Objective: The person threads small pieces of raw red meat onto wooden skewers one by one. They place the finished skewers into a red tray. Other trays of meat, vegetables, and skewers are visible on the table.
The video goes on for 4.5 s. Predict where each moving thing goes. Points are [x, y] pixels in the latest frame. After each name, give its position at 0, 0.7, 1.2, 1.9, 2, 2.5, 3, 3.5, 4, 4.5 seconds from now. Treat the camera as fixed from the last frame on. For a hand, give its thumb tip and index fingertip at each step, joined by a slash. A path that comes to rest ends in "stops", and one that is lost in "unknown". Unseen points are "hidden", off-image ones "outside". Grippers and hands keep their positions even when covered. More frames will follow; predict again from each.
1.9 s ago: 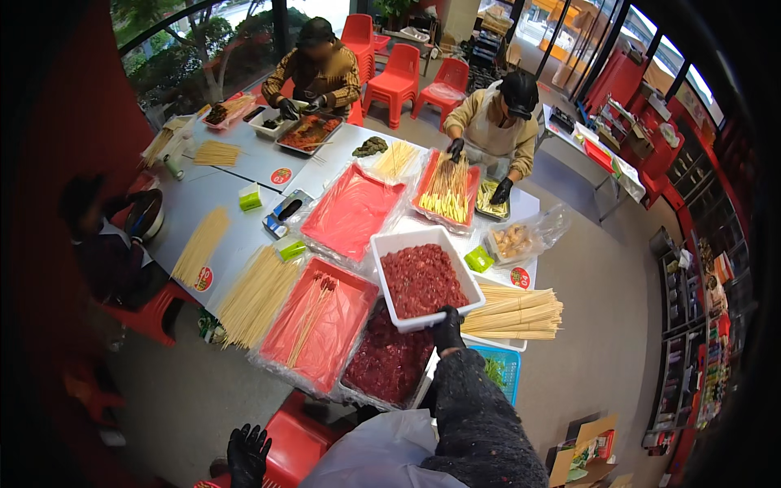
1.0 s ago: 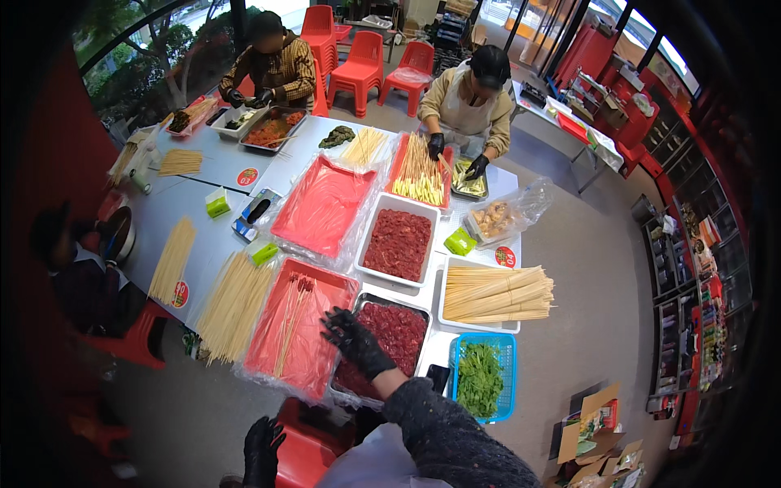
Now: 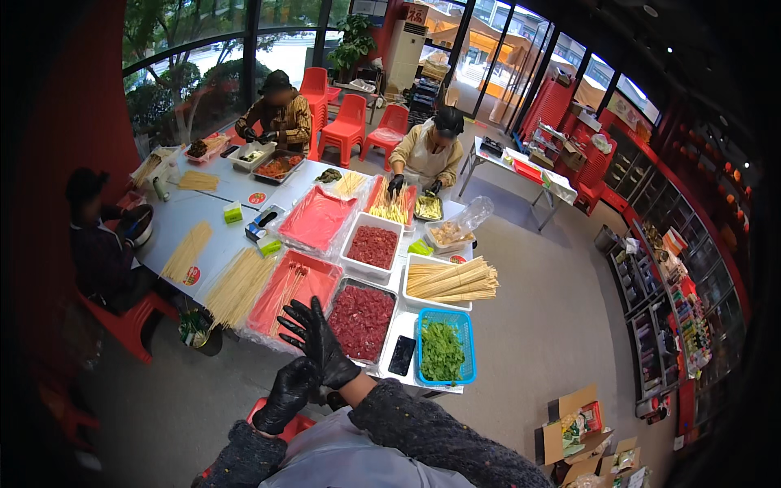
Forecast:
left hand: [317, 378]/[317, 371] [326, 372]/[328, 366] [316, 372]/[319, 365] [357, 405]/[361, 395] [350, 400]/[355, 388] [162, 383]/[175, 344] [156, 421]/[155, 393] [204, 471]/[189, 446] outside outside/[214, 487]
right hand: [310, 309]/[296, 300] [350, 297]/[311, 285] [368, 294]/[327, 282] [359, 301]/[325, 287] [373, 301]/[317, 284] [258, 426]/[249, 414] [258, 467]/[243, 463] outside/[280, 487] outside [281, 479]/[262, 468]

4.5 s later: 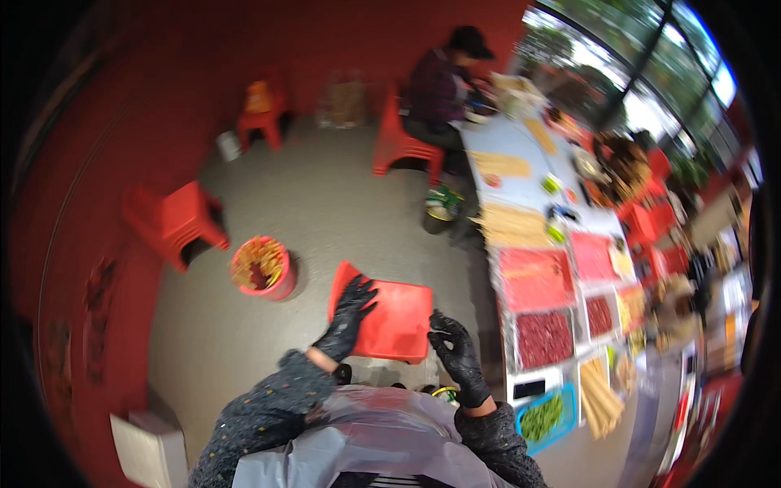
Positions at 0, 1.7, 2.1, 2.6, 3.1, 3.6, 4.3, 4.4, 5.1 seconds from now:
single wooden skewer: hidden hidden hidden hidden hidden hidden [514, 361] [507, 384] [447, 417]
right hand: [430, 337]/[436, 317] [609, 347]/[620, 345] [613, 334]/[620, 331] [577, 340]/[590, 338] [527, 387]/[535, 389] [539, 386]/[547, 388] [512, 365]/[517, 363] [505, 392]/[509, 391] [452, 416]/[449, 417]

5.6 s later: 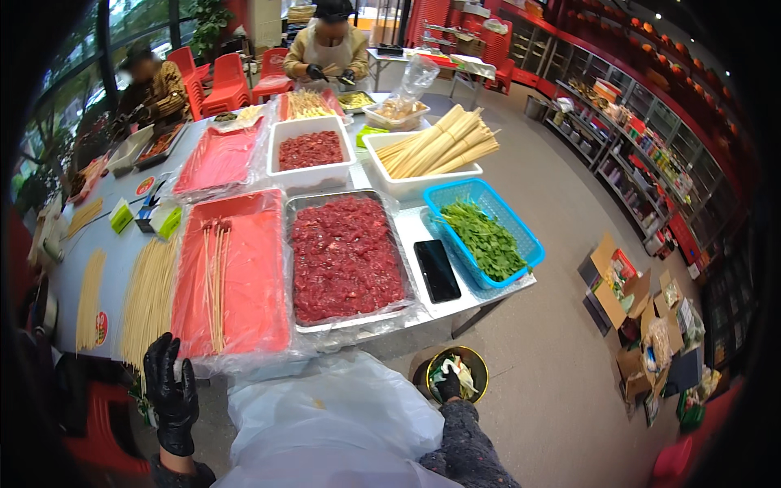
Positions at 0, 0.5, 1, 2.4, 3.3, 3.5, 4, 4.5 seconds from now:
left hand: [183, 366]/[175, 343] [224, 454]/[226, 449] [280, 352]/[282, 347] [227, 392]/[230, 387] [176, 176]/[189, 161] [272, 323]/[266, 297] [301, 346]/[293, 323] [323, 358]/[319, 338]
right hand: [439, 379]/[446, 365] [429, 426]/[428, 428] [377, 356]/[379, 356] [378, 358]/[379, 355] [371, 111]/[346, 94] [323, 215]/[292, 187] [321, 249]/[329, 214] [350, 244]/[350, 216]

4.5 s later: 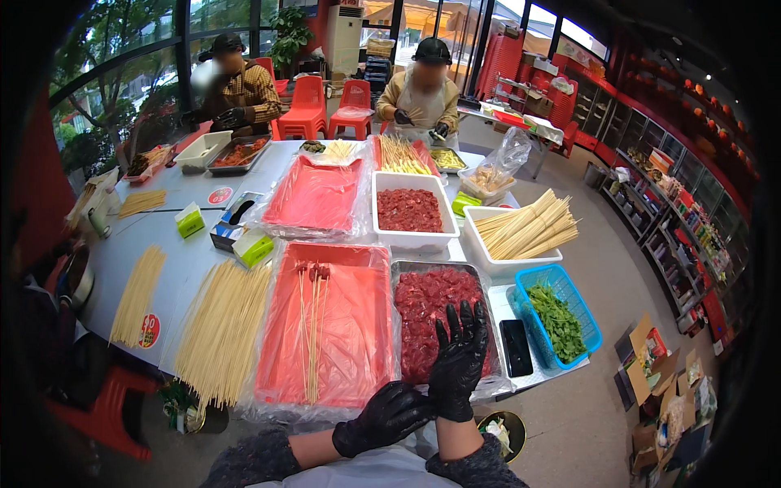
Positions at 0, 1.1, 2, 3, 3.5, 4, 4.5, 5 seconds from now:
left hand: [427, 422]/[432, 407] [261, 332]/[294, 300] [277, 324]/[311, 296] [335, 351]/[311, 312] [337, 360]/[312, 318] [333, 347]/[317, 310] [217, 332]/[205, 330] [212, 325]/[205, 326]
right hand: [480, 333]/[477, 304] [335, 409]/[329, 396] [331, 420]/[330, 408] [352, 402]/[345, 389] [358, 395]/[357, 390] [385, 394]/[383, 372] [487, 353]/[507, 327] [465, 340]/[484, 312]

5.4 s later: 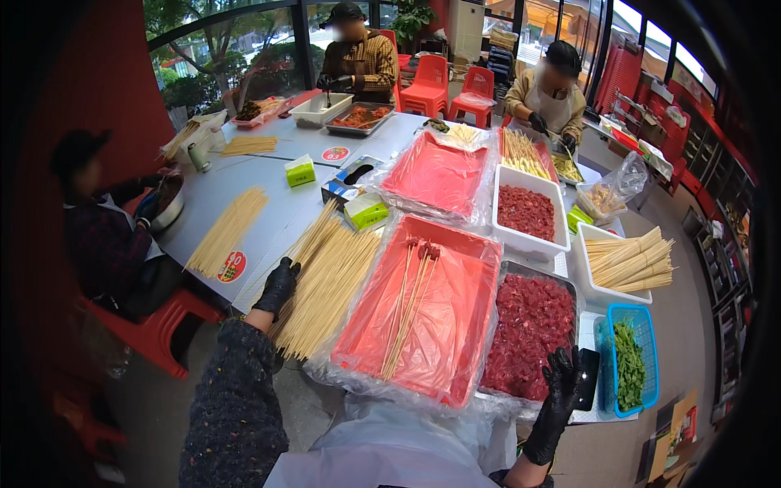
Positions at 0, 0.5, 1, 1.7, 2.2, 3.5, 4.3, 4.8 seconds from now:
bunch of wooden skewers: [305, 244] [422, 332] [515, 375] [474, 355] [479, 355] [457, 357] [462, 362] [471, 359]
left hand: [298, 267]/[290, 264] [365, 360]/[363, 357] [453, 404]/[459, 390] [434, 383]/[432, 384] [439, 382]/[438, 382] [414, 389]/[420, 381] [419, 389]/[424, 381] [434, 388]/[434, 382]
right hand: [550, 373]/[576, 348] [547, 374]/[545, 329] [543, 353]/[519, 336] [537, 348]/[538, 346] [543, 346]/[543, 345] [521, 366]/[524, 352] [521, 369]/[524, 357] [528, 359]/[524, 349]

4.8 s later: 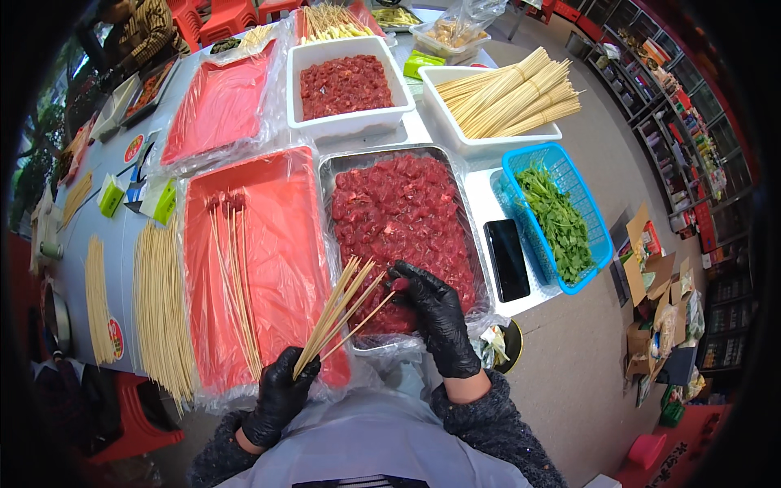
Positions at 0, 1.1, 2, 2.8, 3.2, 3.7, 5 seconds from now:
bunch of wooden skewers: [334, 315] [331, 301] [348, 302] [338, 307] stops
small piece of raw meat: [399, 284] [389, 276] [389, 271] hidden hidden hidden hidden
left hand: [315, 365]/[311, 359] [314, 355]/[310, 350] [323, 357]/[326, 349] [318, 355]/[324, 350] [317, 357]/[323, 355] [321, 360]/[320, 354] [323, 357]/[321, 349]
right hand: [407, 284]/[399, 269] [403, 282]/[387, 278] [399, 275]/[387, 266] [399, 313]/[389, 298] [420, 285]/[416, 272] [429, 280]/[426, 263] [427, 279]/[409, 272]

